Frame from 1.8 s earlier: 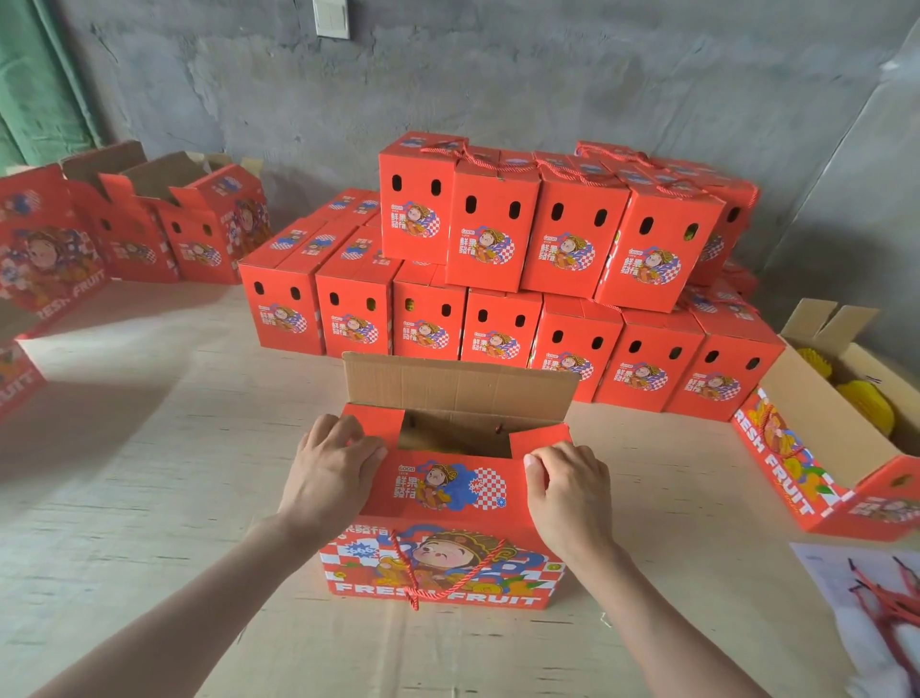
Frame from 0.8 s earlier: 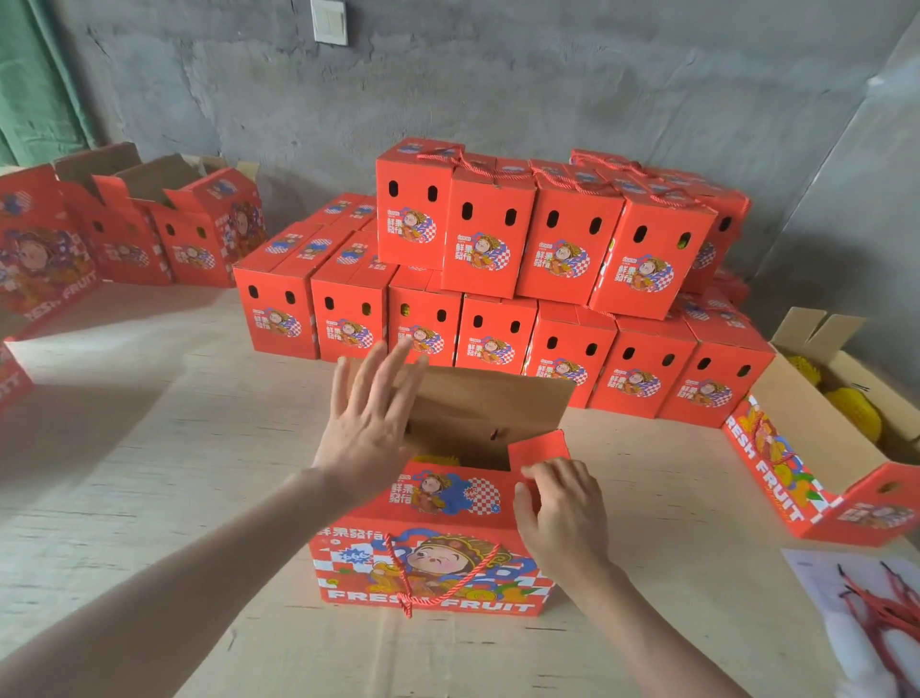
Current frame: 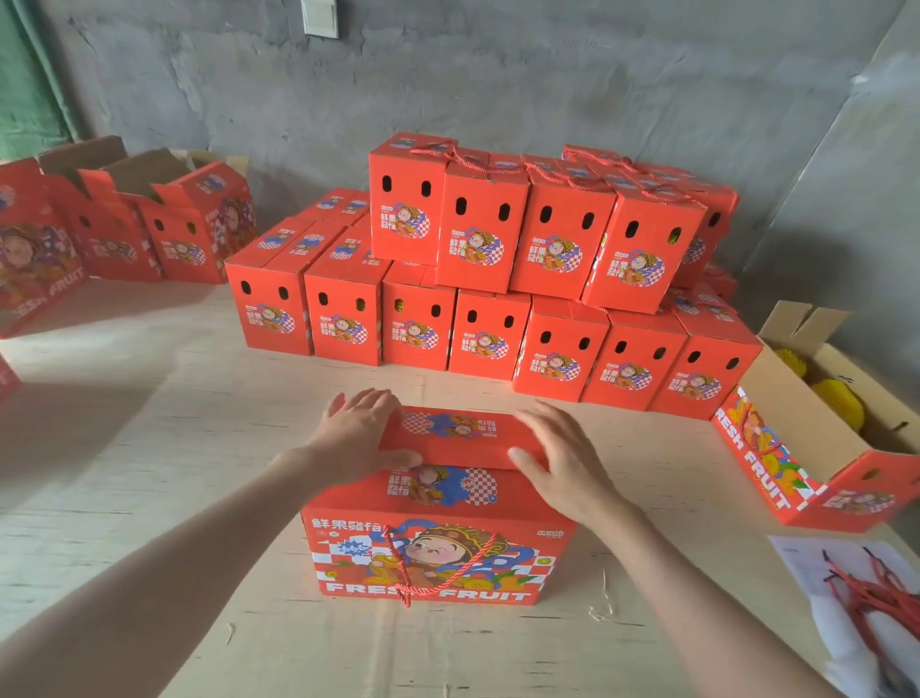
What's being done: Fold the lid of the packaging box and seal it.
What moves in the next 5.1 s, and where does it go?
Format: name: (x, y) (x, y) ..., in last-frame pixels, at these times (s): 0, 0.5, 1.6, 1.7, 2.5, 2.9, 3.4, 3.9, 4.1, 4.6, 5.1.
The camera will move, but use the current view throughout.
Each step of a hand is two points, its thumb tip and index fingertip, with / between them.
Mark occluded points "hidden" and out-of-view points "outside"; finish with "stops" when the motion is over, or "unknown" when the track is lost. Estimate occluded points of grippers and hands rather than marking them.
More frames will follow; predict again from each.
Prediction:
red fruit gift box with rope handles: (438, 511) (440, 511) (431, 515) (432, 513) (429, 507) (415, 493) (400, 483) (366, 482) (379, 478) (410, 486) (360, 450)
left hand: (423, 454)/(400, 409) (418, 452)/(420, 391) (419, 441)/(425, 390) (414, 432)/(404, 378) (490, 504)/(470, 452) (432, 452)/(444, 433) (379, 446)/(378, 480) (329, 453)/(330, 441) (326, 447)/(349, 426) (350, 291)/(338, 336) (255, 396)/(248, 369)
right hand: (511, 443)/(513, 409) (497, 456)/(481, 411) (482, 449)/(476, 409) (489, 451)/(480, 411) (514, 453)/(498, 422) (513, 450)/(501, 433) (443, 487)/(461, 446) (443, 456)/(414, 475) (431, 440)/(434, 424) (359, 321)/(343, 317) (259, 255)/(260, 237)

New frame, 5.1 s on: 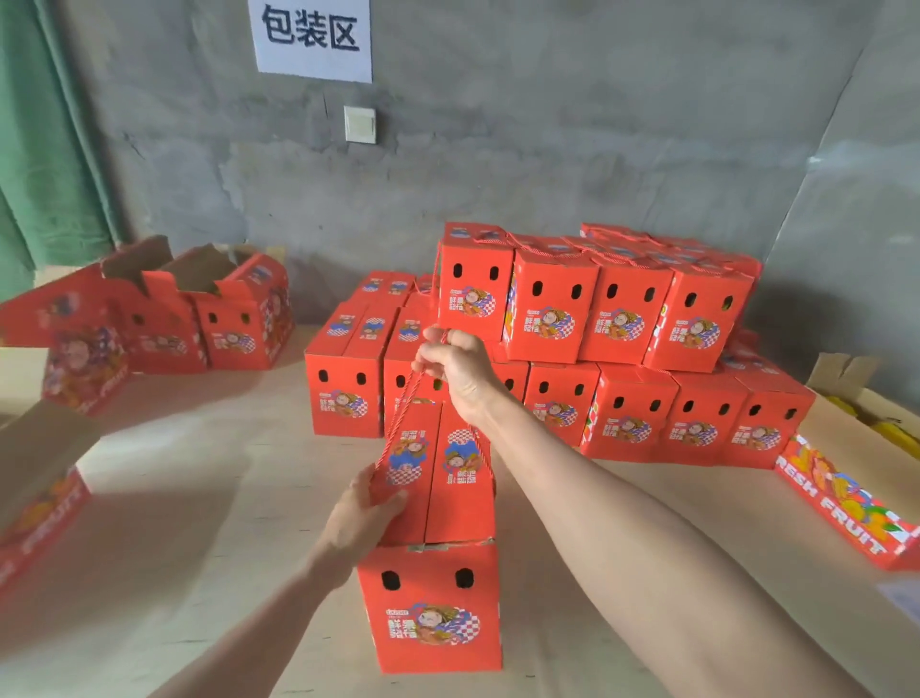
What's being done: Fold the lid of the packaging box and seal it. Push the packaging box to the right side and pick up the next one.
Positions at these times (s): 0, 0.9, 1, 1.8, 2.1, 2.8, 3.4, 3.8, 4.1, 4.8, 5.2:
red fruit gift box with rope handles: (434, 533) (397, 447) (397, 416) (398, 297) (403, 288) stops
red fruit gift box with rope handles: (158, 317) (158, 317) (158, 317) (158, 317) (158, 317) (158, 317) (166, 317) (170, 325) (165, 320) (171, 326) (171, 333)
left hand: (405, 492)/(381, 463) (381, 480)/(360, 428) (377, 442)/(352, 392) (361, 303)/(347, 263) (376, 332)/(349, 291) (177, 376)/(176, 361) (150, 293)/(136, 269) (151, 287)/(145, 281) (177, 285)/(168, 288) (177, 314)/(185, 313) (178, 318)/(186, 325)
right hand: (425, 356)/(424, 338) (364, 269)/(351, 279) (361, 224)/(347, 234) (381, 221)/(390, 231) (365, 288)/(375, 242) (293, 415)/(266, 384) (223, 351)/(224, 333) (237, 348)/(228, 323) (234, 346)/(228, 321) (237, 352)/(231, 326) (238, 355)/(229, 331)

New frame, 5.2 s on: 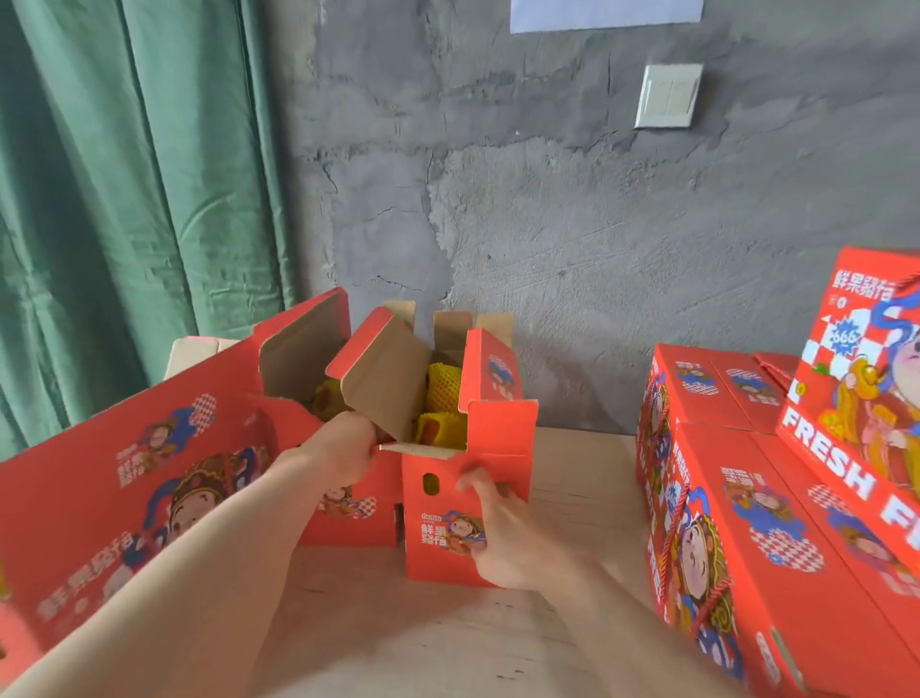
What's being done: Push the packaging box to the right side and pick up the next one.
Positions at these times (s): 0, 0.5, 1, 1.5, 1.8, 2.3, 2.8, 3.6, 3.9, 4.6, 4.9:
red fruit gift box with rope handles: (463, 463) (504, 580) outside hidden hidden hidden hidden hidden hidden hidden hidden
red fruit gift box with rope handles: (342, 446) (317, 553) outside hidden hidden hidden hidden hidden hidden hidden hidden
left hand: (365, 439)/(375, 450) (395, 583)/(391, 588) outside unknown
right hand: (475, 538)/(458, 479) outside/(520, 668) outside unknown

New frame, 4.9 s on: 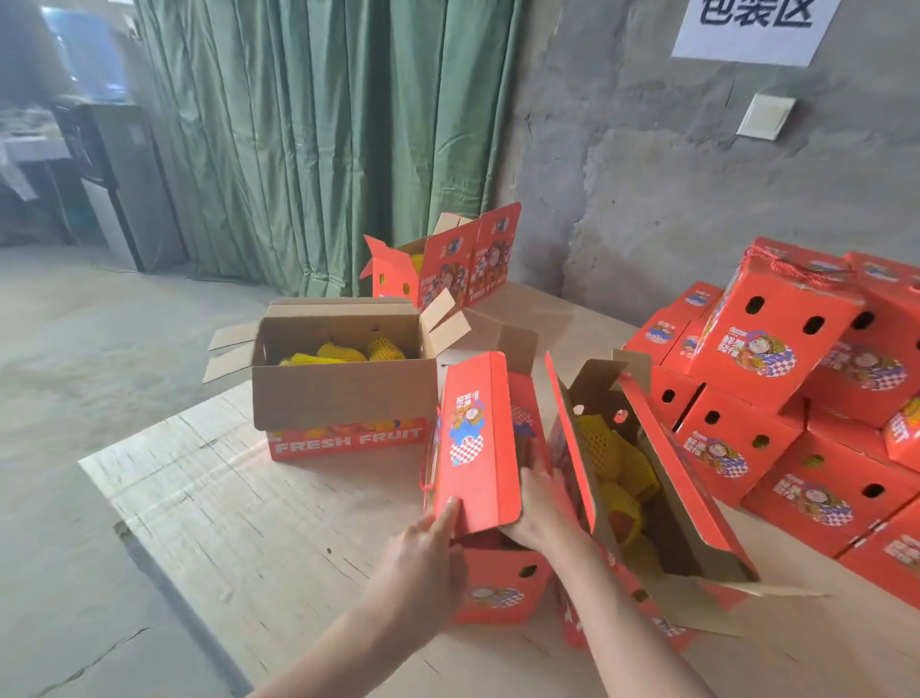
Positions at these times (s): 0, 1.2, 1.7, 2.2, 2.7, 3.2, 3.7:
red fruit gift box with rope handles: (486, 496) (504, 612) (431, 567) (364, 552) (339, 517) (315, 492) (308, 478)
wide open carton of yellow netted fruit: (346, 381) (346, 381) (346, 381) (346, 381) (342, 368) (429, 413) (480, 445)
left hand: (454, 535)/(456, 482) (580, 613)/(508, 549) (506, 524)/(487, 453) (437, 484)/(421, 463) (400, 447)/(397, 417) (379, 426)/(377, 413) (537, 424)/(534, 448)
right hand: (469, 496)/(479, 438) (561, 570)/(544, 524) (479, 504)/(466, 478) (405, 469)/(413, 457) (392, 391)/(388, 378) (449, 433)/(448, 426) (557, 473)/(547, 456)

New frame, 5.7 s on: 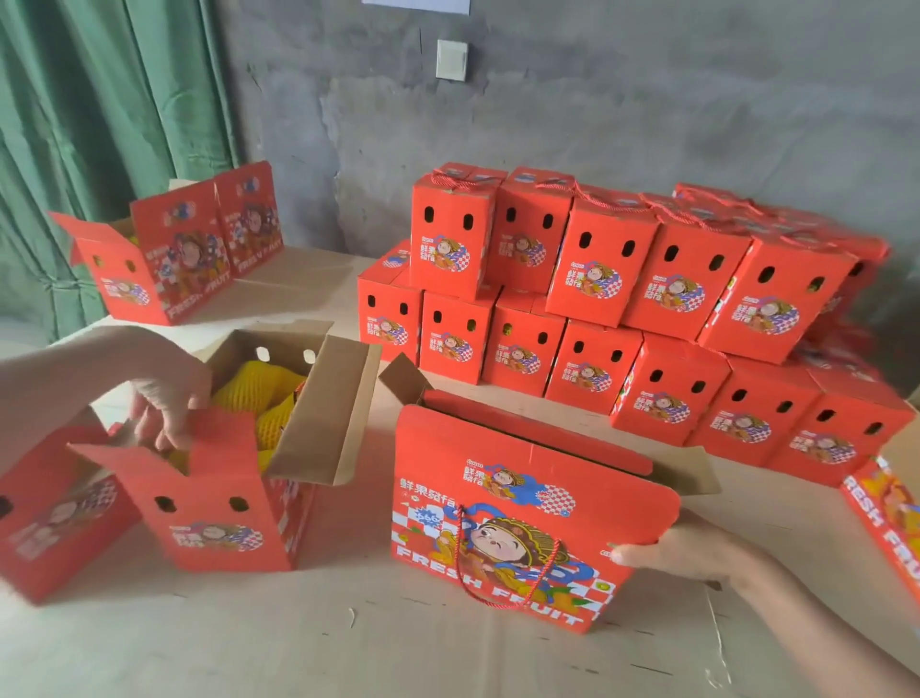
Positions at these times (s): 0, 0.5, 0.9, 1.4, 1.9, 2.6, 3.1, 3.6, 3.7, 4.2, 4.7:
red fruit gift box with rope handles: (517, 518) (512, 517) (507, 516) (506, 534) (503, 528) (496, 531) stops

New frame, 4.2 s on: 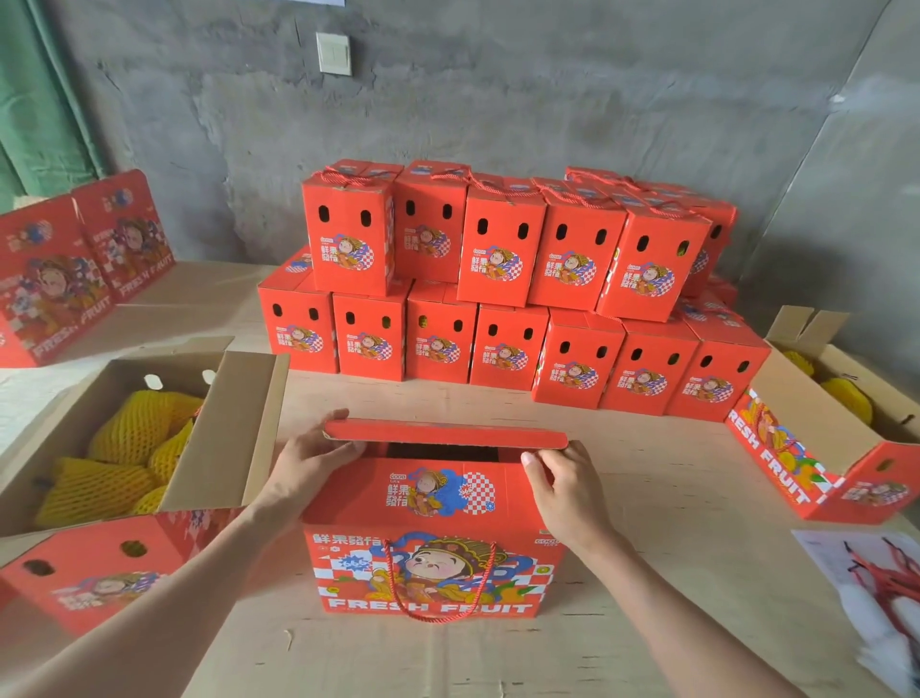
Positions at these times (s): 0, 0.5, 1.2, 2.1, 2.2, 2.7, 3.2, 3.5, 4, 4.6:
red fruit gift box with rope handles: (434, 521) (437, 522) (436, 523) (437, 522) (437, 521) (436, 521) (438, 520) (439, 519) (437, 520) (447, 507)
left hand: (357, 441)/(351, 413) (364, 450)/(352, 418) (368, 452)/(335, 412) (418, 458)/(426, 410) (419, 458)/(423, 410) (405, 429)/(406, 407) (412, 465)/(414, 408) (410, 457)/(417, 406) (407, 451)/(416, 405) (496, 500)/(484, 459)
right hand: (528, 455)/(526, 465) (517, 450)/(519, 461) (520, 456)/(526, 428) (510, 460)/(486, 430) (511, 460)/(485, 429) (485, 456)/(462, 429) (486, 459)/(462, 426) (486, 461)/(459, 430) (482, 468)/(456, 442) (485, 452)/(469, 425)

